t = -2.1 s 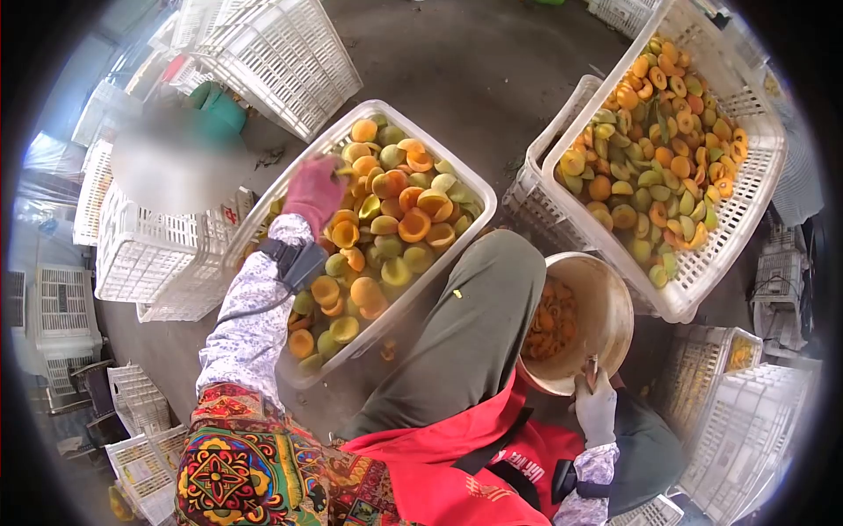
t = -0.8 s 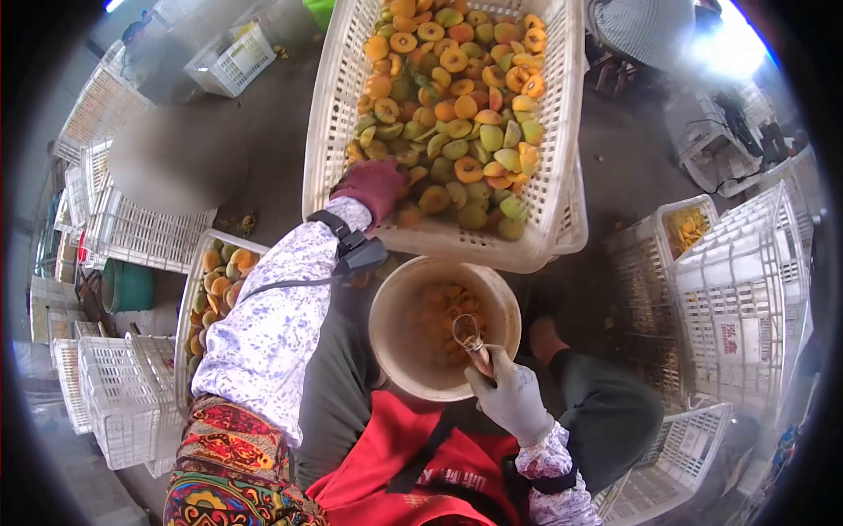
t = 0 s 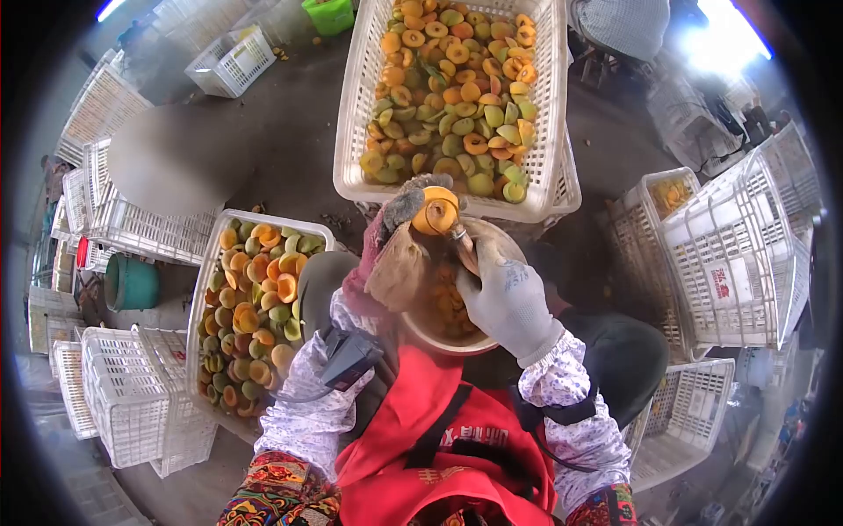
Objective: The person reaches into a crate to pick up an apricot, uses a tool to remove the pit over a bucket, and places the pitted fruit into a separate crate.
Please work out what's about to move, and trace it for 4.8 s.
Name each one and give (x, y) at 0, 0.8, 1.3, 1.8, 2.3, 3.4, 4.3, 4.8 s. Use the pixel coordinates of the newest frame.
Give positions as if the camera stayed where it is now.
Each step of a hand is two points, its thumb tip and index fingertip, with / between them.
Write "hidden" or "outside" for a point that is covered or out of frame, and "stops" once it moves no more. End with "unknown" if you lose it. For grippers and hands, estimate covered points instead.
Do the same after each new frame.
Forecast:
metal loop pitting tool with wooden handle: (460, 238) (460, 247) (466, 280) (472, 280) (480, 281) (481, 282) (490, 277) (486, 287)
orange apricot half: (435, 210) (446, 225) (453, 255) (468, 253) (482, 255) (483, 259) (494, 247) (485, 241)
left hand: (415, 209)/(434, 190) (438, 221)/(455, 209) (450, 243)/(461, 236) (459, 205)/(481, 234) (495, 214)/(496, 249) (494, 218)/(498, 248) (492, 215)/(507, 237) (478, 205)/(496, 231)
right hand: (457, 268)/(474, 248) (459, 286)/(470, 259) (466, 304)/(464, 299) (466, 311)/(463, 320) (475, 313)/(474, 323) (478, 307)/(483, 297) (480, 303)/(485, 292) (486, 320)/(491, 311)

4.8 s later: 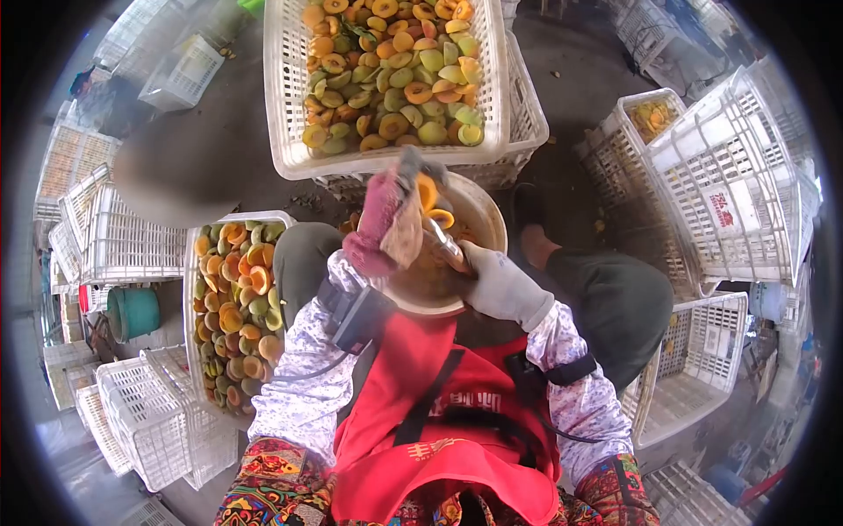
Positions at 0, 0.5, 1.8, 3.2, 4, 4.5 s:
metal loop pitting tool with wooden handle: (444, 242) (459, 264) (487, 150) (451, 205) (430, 228) (455, 242)
orange apricot half: hidden hidden (431, 108) (415, 183) (413, 202) hidden
left hand: (408, 156)/(438, 180) (207, 270)/(197, 256) (402, 110)/(420, 89) (404, 174)/(429, 152) (411, 189)/(416, 149) (385, 137)/(394, 126)
right hand: (448, 278)/(455, 268) (467, 285)/(483, 276) (478, 184)/(489, 187) (458, 240)/(467, 210) (434, 258)/(439, 237) (456, 270)/(457, 262)

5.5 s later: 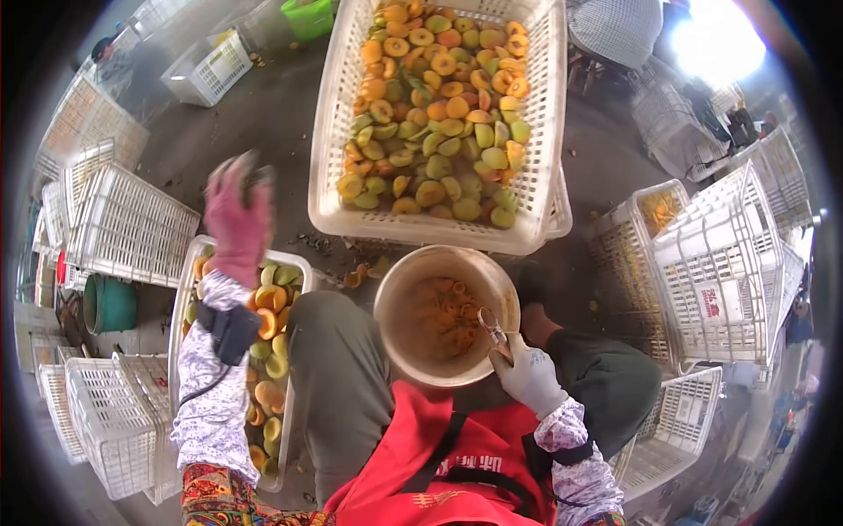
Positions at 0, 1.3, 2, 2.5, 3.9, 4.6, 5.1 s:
metal loop pitting tool with wooden handle: (497, 335) (477, 282) (460, 312) (468, 325) (490, 342) (503, 298) (494, 259)
orange apricot half: hidden (462, 269) (446, 289) hidden hidden hidden hidden
left hand: (270, 184)/(257, 162) (446, 270)/(463, 245) (426, 271)/(451, 251) (428, 224)/(433, 222) (440, 192)/(438, 175) (447, 195)/(437, 189) (423, 210)/(431, 188)
right hand: (495, 354)/(505, 347) (486, 324)/(495, 294) (454, 345)/(465, 323) (470, 357)/(476, 350) (494, 363)/(497, 344) (500, 326)/(511, 315) (496, 289)/(511, 280)

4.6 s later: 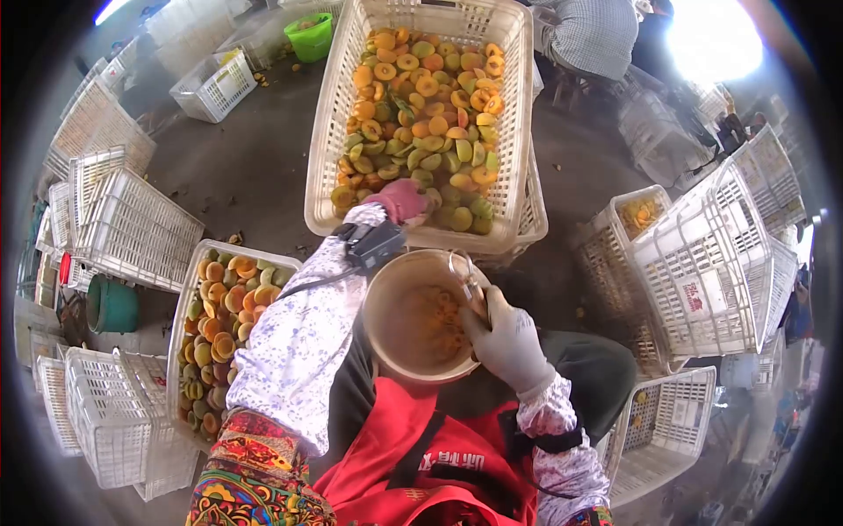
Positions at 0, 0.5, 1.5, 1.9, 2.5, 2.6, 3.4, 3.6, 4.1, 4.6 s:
metal loop pitting tool with wooden handle: (472, 287) (461, 251) (435, 293) (447, 302) (463, 306) (464, 303) (483, 332) (480, 337) (480, 340) (488, 329)
yellow-green apricot half: hidden (418, 198) (427, 263) (443, 272) (453, 282) (457, 272) (277, 297) hidden hidden hidden
left hand: (428, 203)/(420, 199) (401, 212)/(409, 194) (399, 224)/(424, 237) (436, 236)/(453, 262) (450, 274)/(464, 273) (447, 248)/(462, 253) (243, 327)/(262, 285) (213, 368)/(217, 355) (247, 328)/(235, 307) (424, 167)/(417, 149)
right hand: (468, 312)/(480, 303) (463, 278)/(477, 270) (431, 323)/(434, 301) (441, 335)/(434, 337) (456, 334)/(458, 341) (452, 334)/(452, 335) (482, 346)/(491, 331) (475, 349)/(487, 337) (477, 352)/(490, 345) (488, 342)/(497, 334)

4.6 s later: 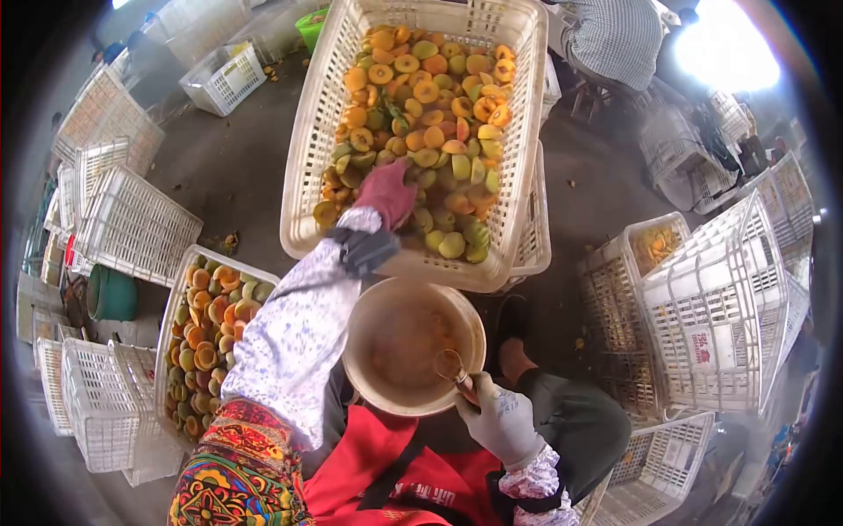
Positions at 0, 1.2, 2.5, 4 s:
metal loop pitting tool with wooden handle: (462, 380) (420, 305) (456, 352) (462, 356)
left hand: (414, 185)/(409, 164) (361, 288)/(377, 265) (440, 297)/(440, 288) (232, 432)/(229, 427)
right hand: (460, 394)/(471, 387) (421, 341)/(436, 310) (448, 376)/(439, 365) (461, 369)/(467, 355)

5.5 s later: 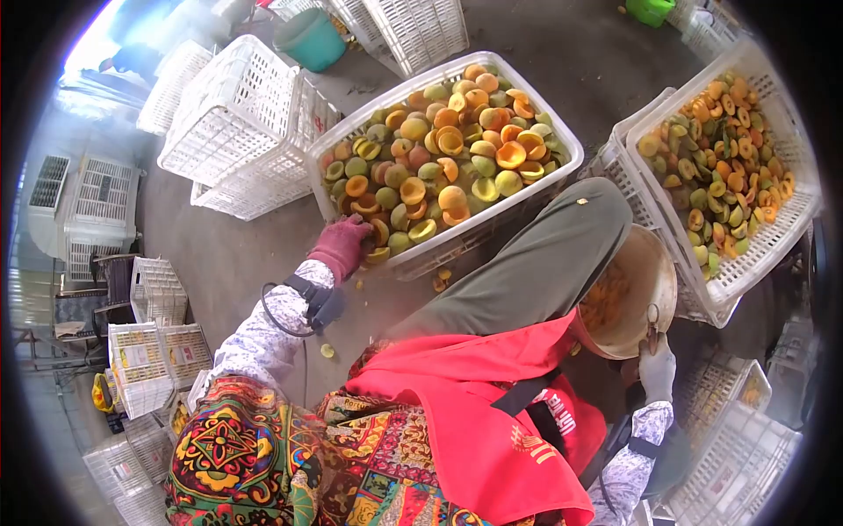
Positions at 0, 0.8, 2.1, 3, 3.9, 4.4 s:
metal loop pitting tool with wooden handle: (652, 333) (677, 352) (705, 343) hidden (690, 295) (688, 298)
yellow apricot half: hidden hidden hidden (716, 281) (699, 270) (694, 279)
left hand: (366, 243)/(368, 230) (702, 177)/(695, 170) (692, 201)/(698, 186) (697, 301)/(713, 299) (687, 276)/(695, 266) (688, 290)/(708, 270)
right hand: (644, 343)/(651, 338) (671, 359)/(679, 354) (692, 356)/(695, 357) (689, 344)/(696, 337) (675, 321)/(695, 309) (678, 327)/(693, 318)

